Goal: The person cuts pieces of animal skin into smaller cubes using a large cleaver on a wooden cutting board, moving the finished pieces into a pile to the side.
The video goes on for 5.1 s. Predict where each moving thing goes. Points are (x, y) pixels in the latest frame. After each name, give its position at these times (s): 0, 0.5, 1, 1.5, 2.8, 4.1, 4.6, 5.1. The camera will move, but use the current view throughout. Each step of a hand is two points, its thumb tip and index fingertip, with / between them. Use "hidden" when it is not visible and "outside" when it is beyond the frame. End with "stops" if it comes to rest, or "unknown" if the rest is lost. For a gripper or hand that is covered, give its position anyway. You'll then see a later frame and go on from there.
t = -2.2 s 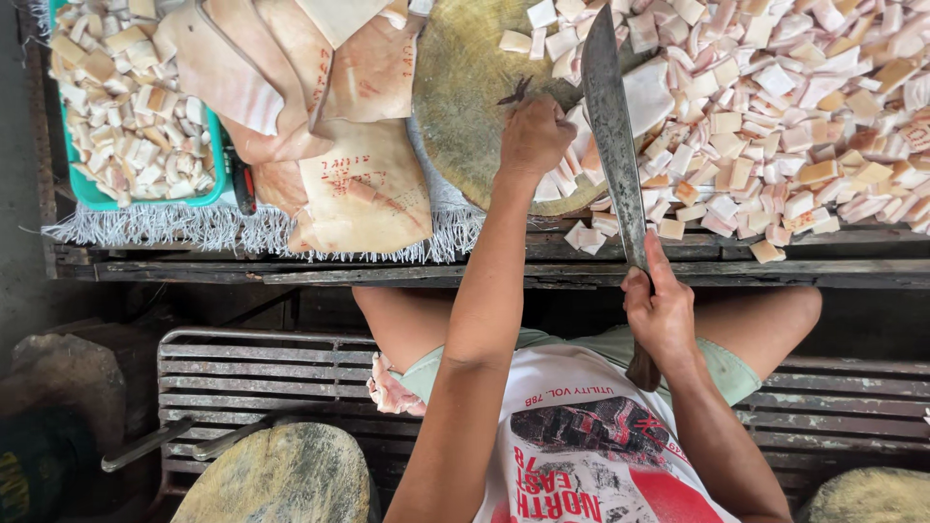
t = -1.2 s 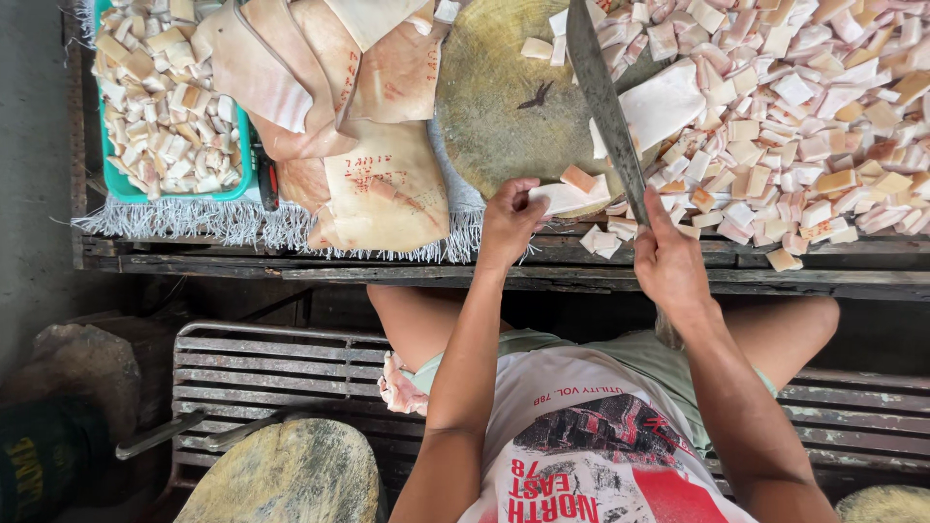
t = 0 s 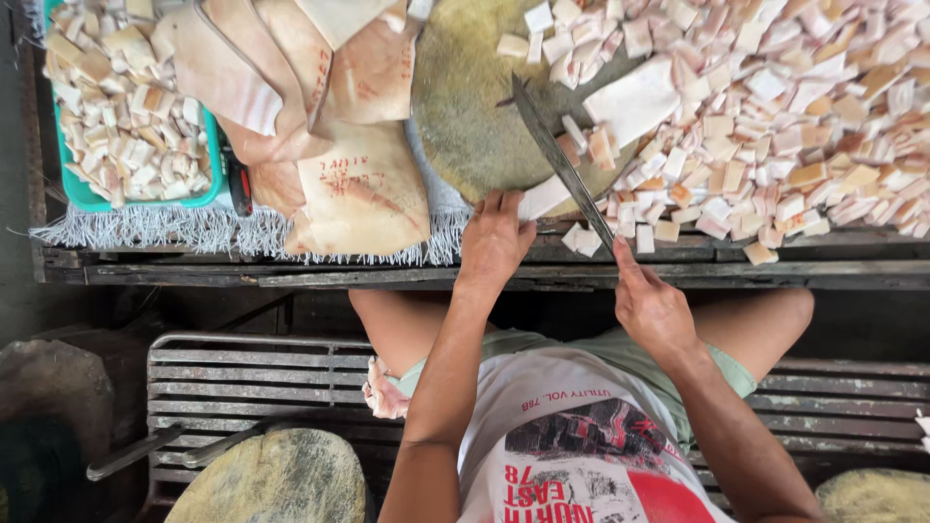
large steel cleaver: (570, 174) (564, 173) (609, 146) (660, 126) (663, 137) (554, 165) (561, 175) (556, 141)
pale strip of animal skin: (543, 198) (549, 185) (554, 186) (554, 184) (555, 181) hidden hidden hidden
wide pale piece of animal skin: (632, 102) (632, 102) (632, 102) (632, 102) (587, 48) (542, 163) (545, 162) (548, 176)
left hand: (532, 217)/(524, 186) (533, 215)/(522, 190) (545, 211)/(531, 189) (553, 212)/(531, 188) (575, 62)/(561, 47) (509, 158)/(494, 148) (497, 157)/(489, 146) (539, 171)/(530, 155)
right hand: (624, 282)/(620, 234) (620, 280)/(612, 233) (637, 270)/(647, 238) (657, 276)/(689, 243) (668, 256)/(691, 208) (620, 262)/(608, 218) (620, 257)/(607, 214) (601, 226)/(596, 175)

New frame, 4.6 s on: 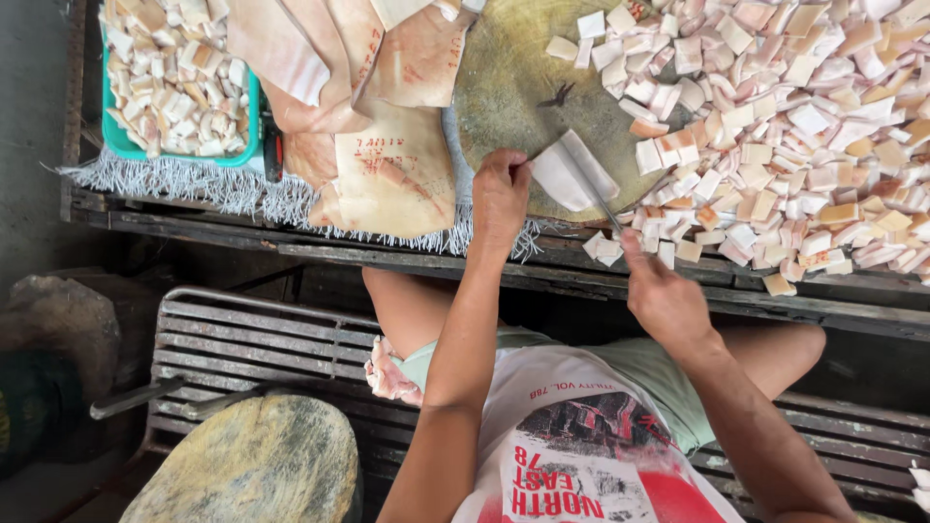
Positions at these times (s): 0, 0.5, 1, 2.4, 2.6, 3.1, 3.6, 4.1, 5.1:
large steel cleaver: (589, 186) (587, 153) (666, 132) (599, 172) (635, 167) (601, 183) (587, 181) (586, 194) (630, 180)
wide pale piece of animal skin: (574, 171) (575, 186) (572, 194) (575, 199) (572, 203) (573, 206) (574, 198) (581, 193) (581, 193)
pale rectangular strip of animal skin: hidden (620, 137) (620, 137) (620, 137) (620, 137) (620, 137) (620, 137) (620, 137) (547, 108)
left hand: (527, 161)/(520, 150) (566, 180)/(559, 163) (557, 189)/(551, 171) (554, 196)/(550, 191) (556, 189)/(554, 182) (551, 196)/(550, 193) (552, 195)/(552, 195) (550, 192)/(549, 191) (518, 116)/(514, 105)
right hand: (637, 273)/(630, 228) (621, 240)/(622, 190) (689, 263)/(715, 231) (642, 295)/(646, 247) (665, 292)/(677, 236) (646, 295)/(648, 248) (633, 298)/(633, 248) (631, 304)/(630, 255) (653, 294)/(668, 249)

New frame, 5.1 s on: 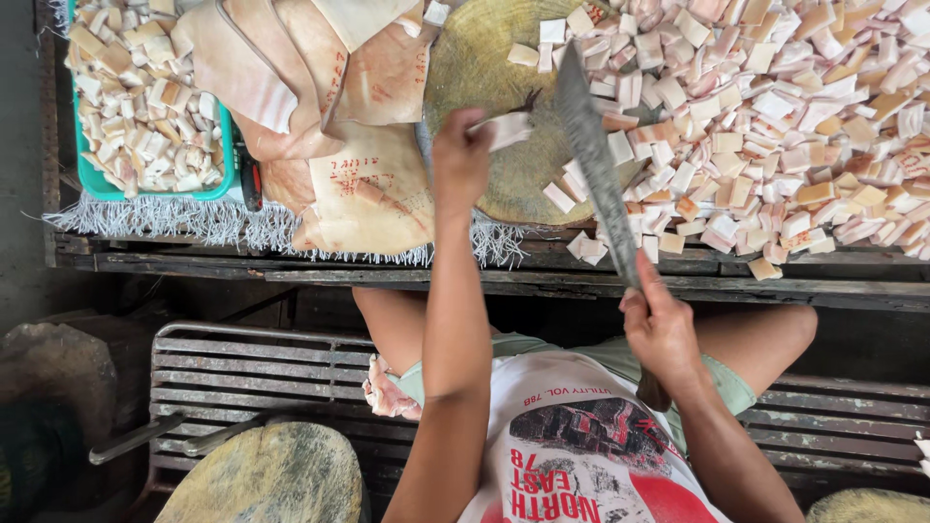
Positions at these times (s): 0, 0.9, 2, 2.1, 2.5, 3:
large steel cleaver: (602, 185) (711, 143) (679, 154) (564, 189) (719, 151) (582, 193)
pale rectangular strip of animal skin: (503, 131) (548, 201) stops
left hand: (487, 130)/(481, 119) (529, 229)/(526, 193) (547, 226)/(539, 196) (548, 224)/(541, 199) (550, 228)/(533, 202) (533, 212)/(524, 202)
right hand: (635, 296)/(645, 250) (682, 291)/(723, 264) (667, 296)/(699, 264) (621, 308)/(616, 261) (685, 302)/(724, 277) (636, 321)/(640, 270)

